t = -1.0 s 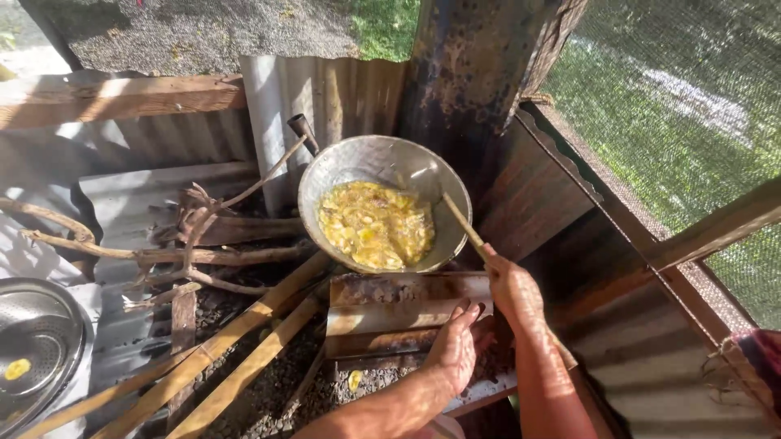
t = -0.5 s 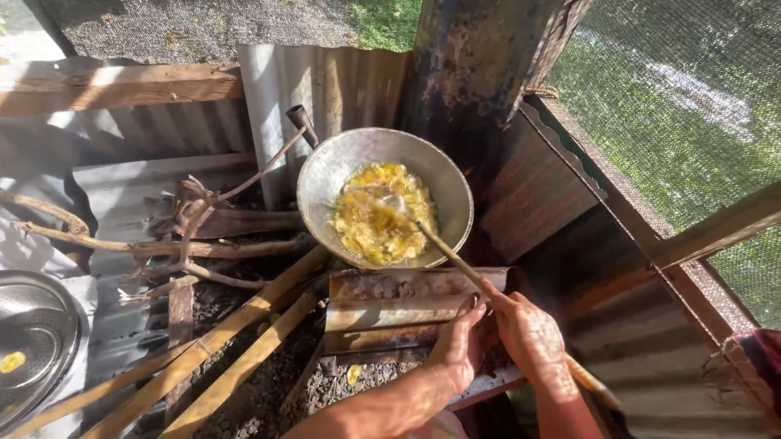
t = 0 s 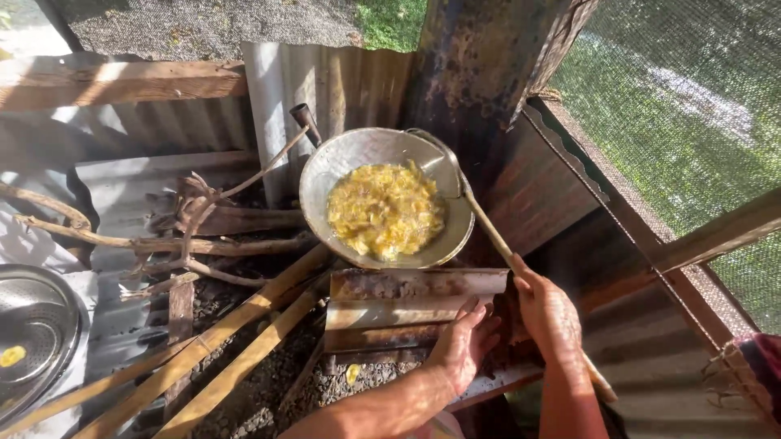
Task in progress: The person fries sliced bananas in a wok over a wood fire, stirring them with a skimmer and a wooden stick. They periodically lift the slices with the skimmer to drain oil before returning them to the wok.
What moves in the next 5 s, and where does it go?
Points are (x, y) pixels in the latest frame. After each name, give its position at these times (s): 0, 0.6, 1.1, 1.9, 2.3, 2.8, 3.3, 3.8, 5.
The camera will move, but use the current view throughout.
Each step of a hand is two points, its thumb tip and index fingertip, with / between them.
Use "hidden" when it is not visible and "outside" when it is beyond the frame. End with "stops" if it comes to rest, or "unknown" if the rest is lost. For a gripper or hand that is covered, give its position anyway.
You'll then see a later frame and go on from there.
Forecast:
skimmer with long wooden handle: (498, 241) (465, 247) (476, 260) (463, 266) (487, 266) (480, 245) (492, 236) (484, 232) (505, 254)
right hand: (520, 283)/(519, 259) (481, 272)/(479, 249) (497, 293)/(491, 266) (494, 313)/(484, 280) (520, 310)/(510, 280) (500, 276)/(496, 248) (510, 266)/(507, 243) (498, 261)/(499, 239) (530, 295)/(526, 269)

